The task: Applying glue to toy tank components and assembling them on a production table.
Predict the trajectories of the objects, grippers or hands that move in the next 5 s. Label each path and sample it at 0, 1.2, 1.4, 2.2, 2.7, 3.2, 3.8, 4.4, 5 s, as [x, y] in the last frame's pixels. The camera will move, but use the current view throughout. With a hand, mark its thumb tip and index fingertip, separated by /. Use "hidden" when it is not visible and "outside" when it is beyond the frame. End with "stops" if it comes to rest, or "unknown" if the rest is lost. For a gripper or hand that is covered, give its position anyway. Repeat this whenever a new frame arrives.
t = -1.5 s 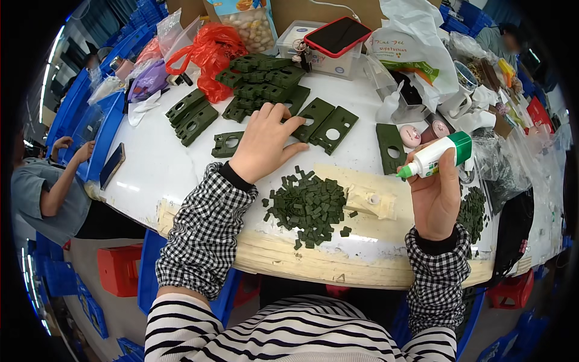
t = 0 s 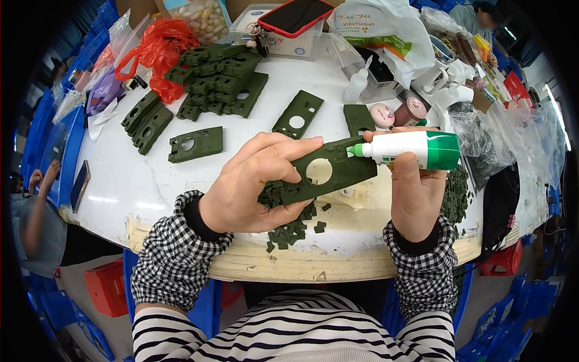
white and green glue bottle: [409, 150] [409, 149] [410, 150] [414, 139] [376, 171] [373, 174] [376, 171] [374, 172] [391, 159]
green toy tank hull plate: [324, 169] [324, 168] [325, 168] [308, 152] [325, 221] [326, 220] [326, 221] stops
left hand: [301, 193]/[293, 173] [301, 194]/[289, 171] [301, 193]/[288, 171] [273, 148]/[280, 100] [308, 208]/[335, 161] [311, 207]/[333, 157] [311, 206]/[334, 158] [309, 204]/[331, 155] [305, 203]/[333, 159]
right hand: [404, 153]/[396, 130] [410, 151]/[396, 129] [406, 156]/[397, 132] [433, 132]/[407, 113] [369, 189]/[359, 155] [366, 192]/[350, 159] [374, 186]/[354, 160] [372, 185]/[354, 156] [392, 166]/[371, 145]

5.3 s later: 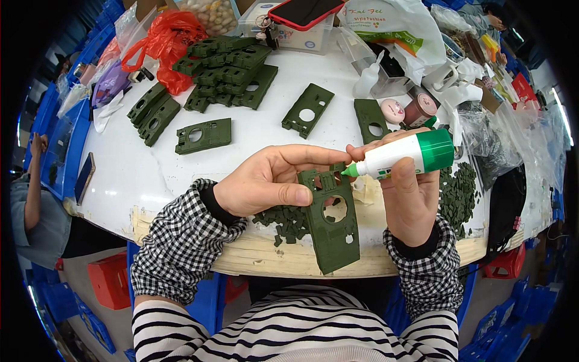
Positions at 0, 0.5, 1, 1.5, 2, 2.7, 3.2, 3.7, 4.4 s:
white and green glue bottle: [403, 155] [403, 156] [412, 151] [420, 146] [431, 140] [431, 136] [442, 143] [419, 151] [418, 153]
green toy tank hull plate: [331, 218] [331, 219] [326, 205] [320, 190] [199, 171] [210, 154] stops
green toy tank hull plate: [160, 121] [160, 121] [160, 121] [160, 121] [160, 121] [159, 116] [339, 167] [335, 180] [334, 180]

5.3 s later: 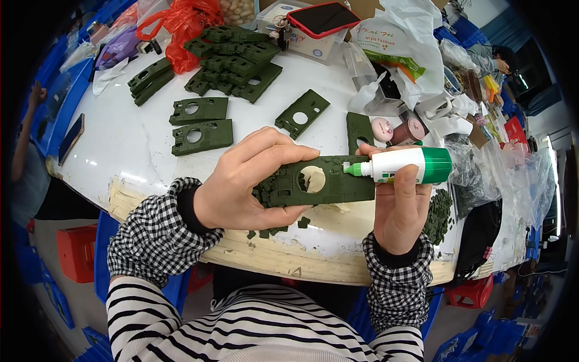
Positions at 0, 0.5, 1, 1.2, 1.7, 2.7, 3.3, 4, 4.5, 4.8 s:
white and green glue bottle: [402, 167] [403, 165] [405, 170] [406, 170] [381, 173] [379, 172] [377, 175] [388, 174] [395, 170] [402, 168]
green toy tank hull plate: [318, 180] [319, 179] [304, 161] [313, 192] [317, 203] [315, 205] [313, 205] [314, 204] [314, 200] [314, 199]
left hand: [298, 199]/[312, 152] [299, 199]/[313, 152] [282, 145]/[303, 120] [298, 164]/[321, 151] [311, 182]/[330, 168] [313, 184]/[330, 170] [312, 183]/[331, 169] [311, 181]/[331, 168] [310, 176]/[330, 163] [309, 174]/[329, 164]
right hand: [404, 168]/[390, 150] [411, 166]/[394, 147] [430, 173]/[391, 154] [434, 176]/[392, 156] [371, 182]/[377, 153] [375, 180]/[368, 153] [366, 183]/[367, 157] [385, 180]/[379, 157] [390, 173]/[388, 149] [412, 173]/[393, 149]

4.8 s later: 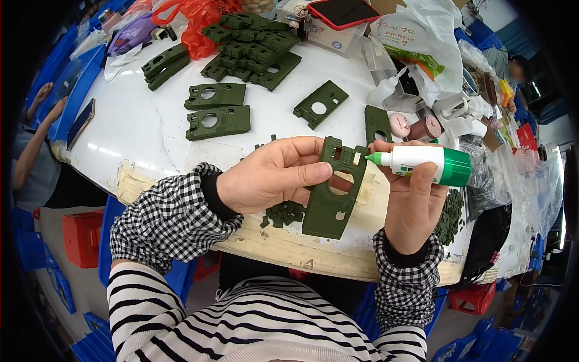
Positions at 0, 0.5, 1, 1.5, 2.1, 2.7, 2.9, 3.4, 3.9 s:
white and green glue bottle: [422, 163] [418, 163] [419, 165] [416, 165] [434, 157] stops
green toy tank hull plate: [218, 122] [218, 122] [218, 122] [218, 122] [218, 122] [218, 122] [218, 122] [224, 117] [165, 114]
green toy tank hull plate: [215, 96] [215, 96] [215, 96] [215, 96] [215, 96] [215, 96] [215, 96] [219, 94] [154, 101]
green toy tank hull plate: [335, 188] [334, 188] [335, 187] [334, 186] [326, 177] [196, 159] [202, 154] [208, 146] [159, 141]
left hand: [329, 164]/[348, 155] [329, 163]/[348, 154] [327, 161]/[347, 155] [326, 160]/[346, 154] [317, 151]/[339, 134] [197, 173]/[188, 132] [200, 172]/[190, 138] [209, 160]/[208, 118] [159, 158]/[150, 124]
right hand: [432, 168]/[412, 144] [420, 166]/[409, 145] [424, 168]/[409, 146] [417, 166]/[404, 148] [453, 159]/[432, 132] [453, 156]/[436, 124] [453, 157]/[435, 126] [448, 155]/[431, 124] [446, 155]/[432, 124]

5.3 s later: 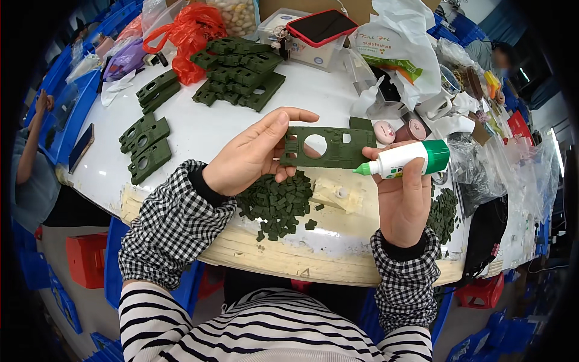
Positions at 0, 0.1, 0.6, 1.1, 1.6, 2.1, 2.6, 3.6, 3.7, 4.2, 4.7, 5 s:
white and green glue bottle: [405, 160] [406, 159] [411, 158] [406, 158] [405, 158] [407, 157] [405, 159] [384, 174] [379, 176] [374, 179] stops
green toy tank hull plate: [326, 148] [327, 142] [331, 157] [329, 161] [330, 161] [330, 160] [327, 177] [320, 216] stops
left hand: [289, 118]/[313, 121] [293, 125]/[312, 117] [311, 185]/[318, 130] [303, 187]/[315, 136] [305, 188]/[316, 136] [308, 189]/[318, 134] unknown
right hand: [418, 161]/[398, 144] [418, 160]/[398, 143] [411, 160]/[404, 141] [406, 162]/[400, 140] [404, 162]/[400, 139] [405, 162]/[402, 139] [402, 164]/[400, 141] [395, 185]/[373, 157] [383, 189]/[367, 158] [354, 194]/[359, 163] [358, 192]/[359, 164] [374, 192]/[365, 162]

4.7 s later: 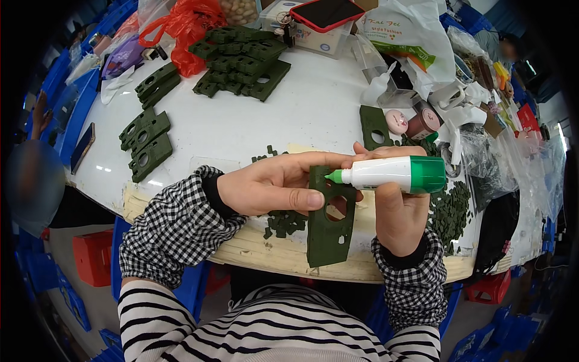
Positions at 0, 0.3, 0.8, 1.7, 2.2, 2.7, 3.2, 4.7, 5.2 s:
white and green glue bottle: [390, 175] [391, 176] [390, 176] [411, 160] [408, 160] [408, 161] [407, 160] [436, 148] [440, 144]
green toy tank hull plate: [331, 215] [330, 215] [331, 215] [329, 210] [329, 210] [329, 209] [329, 208] [300, 113] [200, 134]
left hand: [325, 197]/[354, 160] [324, 196]/[351, 160] [324, 196]/[350, 159] [324, 190]/[351, 157] [326, 189]/[354, 155] [324, 187]/[352, 153] [325, 186]/[353, 154] [293, 132]/[280, 96] [199, 155]/[178, 120]
right hand: [374, 188]/[374, 157] [392, 190]/[381, 155] [387, 190]/[380, 157] [412, 166]/[395, 144] [407, 167]/[397, 142] [407, 165]/[402, 132] [419, 161]/[395, 145] [457, 145]/[435, 117] [464, 144]/[440, 119]

